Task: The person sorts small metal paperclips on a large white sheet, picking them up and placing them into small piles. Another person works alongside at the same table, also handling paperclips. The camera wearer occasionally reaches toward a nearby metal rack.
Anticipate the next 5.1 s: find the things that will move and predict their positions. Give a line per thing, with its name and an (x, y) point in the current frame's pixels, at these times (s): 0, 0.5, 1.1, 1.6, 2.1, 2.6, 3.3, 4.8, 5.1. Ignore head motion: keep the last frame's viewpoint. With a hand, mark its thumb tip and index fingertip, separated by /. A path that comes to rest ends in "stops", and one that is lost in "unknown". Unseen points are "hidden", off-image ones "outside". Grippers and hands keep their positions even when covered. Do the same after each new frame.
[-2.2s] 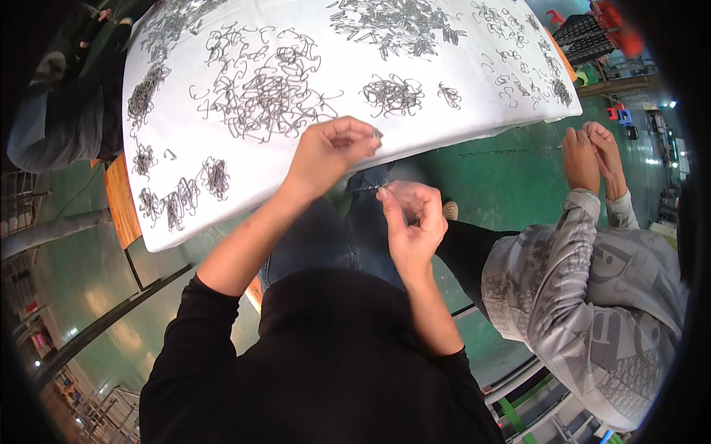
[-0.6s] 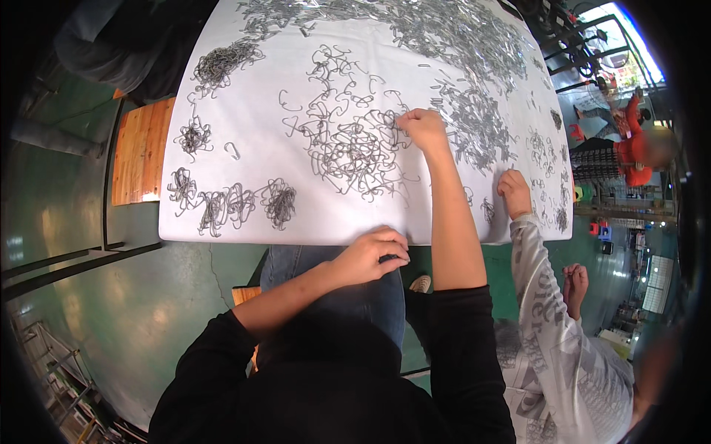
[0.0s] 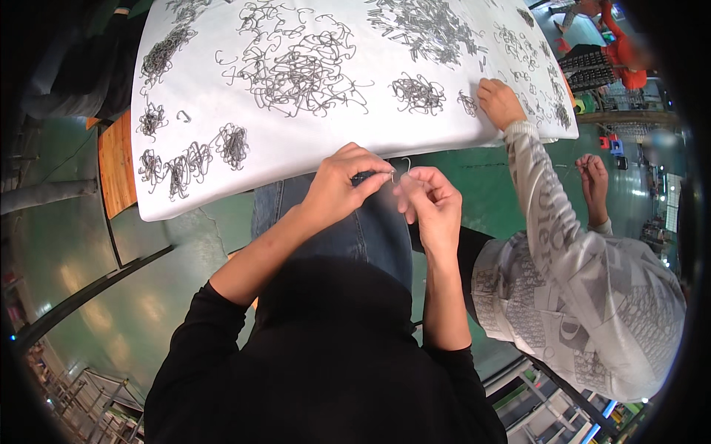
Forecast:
chain of linked metal hooks and clips: (372, 175) (381, 175) (391, 172) (377, 178) (371, 181) (366, 177) hidden (389, 164) (403, 172)
curved wire hook: (405, 164) (419, 166) (413, 184) (402, 173) hidden hidden hidden hidden hidden
curved wire hook: hidden hidden hidden hidden hidden hidden (342, 31) (422, 170) (421, 178)
small metal paperclip: hidden hidden hidden (407, 129) (412, 171) (387, 176) hidden hidden hidden
left hand: (383, 178)/(387, 170) (391, 179)/(397, 170) (394, 47)/(391, 43) (403, 132)/(402, 130) (401, 179)/(405, 171) (383, 183)/(383, 175) (378, 179)/(378, 172) (393, 155)/(398, 135) (406, 55)/(403, 51)
right hand: (406, 175)/(404, 174) (414, 180)/(415, 179) (410, 191)/(416, 190) (402, 184)/(407, 183) (393, 190)/(402, 188) (375, 74)/(375, 72) (357, 35)/(352, 34) (416, 180)/(422, 175) (416, 186)/(423, 181)

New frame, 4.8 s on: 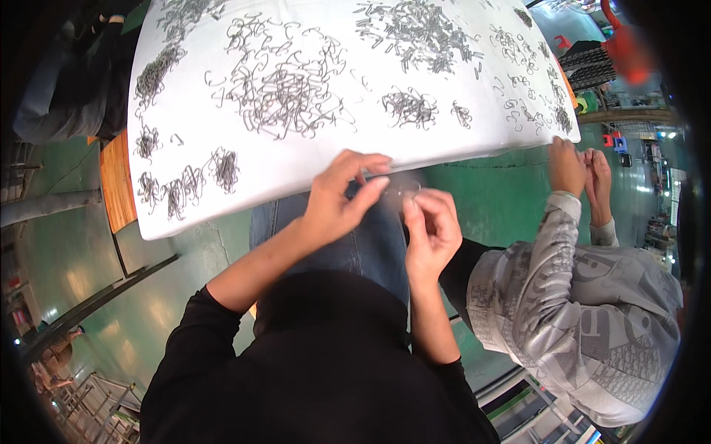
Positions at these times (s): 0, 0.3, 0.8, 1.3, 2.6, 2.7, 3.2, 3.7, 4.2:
chain of linked metal hooks and clips: (375, 186) (391, 192) (377, 191) (386, 197) hidden hidden (356, 199) (375, 192) (393, 184)
curved wire hook: hidden hidden hidden hidden (311, 58) (318, 59) (394, 177) (411, 186) (425, 190)
small metal paperclip: hidden hidden (412, 85) (395, 174) hidden hidden hidden hidden hidden
left hand: (380, 176)/(385, 155) (396, 65)/(394, 61) (404, 88)/(402, 84) (389, 181)/(388, 176) (366, 199)/(366, 191) (365, 200)/(365, 191) (366, 202)/(370, 192) (383, 197)/(390, 175) (388, 154)/(392, 136)
right hand: (403, 201)/(409, 196) (404, 207)/(411, 201) (393, 203)/(400, 197) (386, 202)/(392, 198) (317, 59)/(323, 58) (322, 59)/(325, 60) (398, 184)/(413, 171) (411, 198)/(429, 199) (421, 203)/(440, 214)

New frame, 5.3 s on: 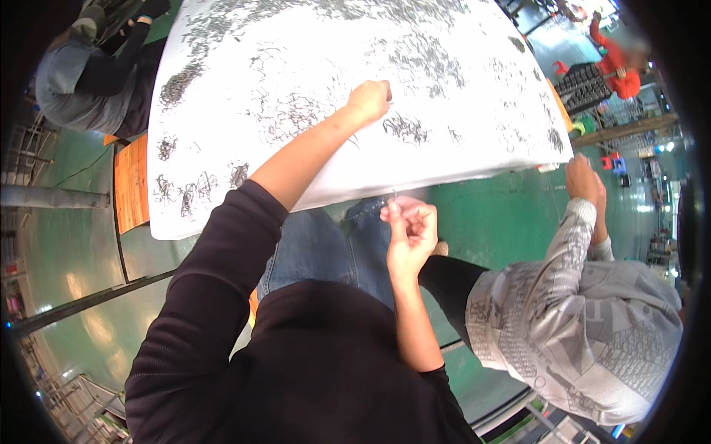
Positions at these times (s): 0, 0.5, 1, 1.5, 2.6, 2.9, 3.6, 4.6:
chain of linked metal hooks and clips: (369, 205) (357, 208) (376, 202) (384, 184) hidden hidden (380, 200) (380, 197)
curved wire hook: hidden hidden hidden hidden (326, 65) (399, 144) (418, 192) (412, 189)
left hand: (386, 103)/(386, 98) (374, 177)/(375, 172) (383, 185)/(384, 184) (375, 200)/(377, 191) (374, 217)/(374, 206) (373, 204)/(377, 196) (375, 168)/(382, 154) (380, 101)/(383, 98)
right hand: (392, 205)/(404, 213) (381, 208)/(394, 218) (384, 208)/(396, 218) (405, 174)/(415, 168) (334, 72)/(333, 70) (397, 150)/(396, 150) (412, 204)/(413, 199) (413, 195)/(414, 192)

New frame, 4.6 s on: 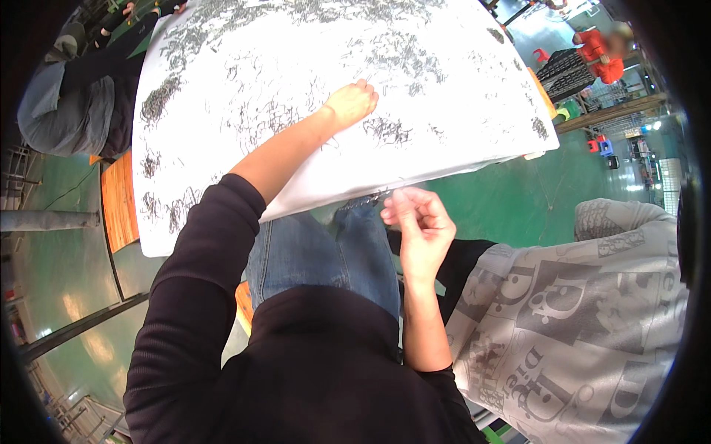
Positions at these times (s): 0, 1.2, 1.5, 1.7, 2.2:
curved wire hook: (396, 189) (380, 198) hidden hidden hidden
small metal paperclip: hidden (377, 179) (378, 183) (383, 194) hidden
left hand: (359, 103)/(363, 99) (372, 189)/(371, 185) (368, 191)/(369, 181) (372, 204)/(370, 190) (374, 254)/(373, 243)
right hand: (397, 195)/(397, 191) (373, 210)/(378, 207) (376, 209)/(382, 205) (398, 201)/(400, 191) (265, 67)/(268, 65)

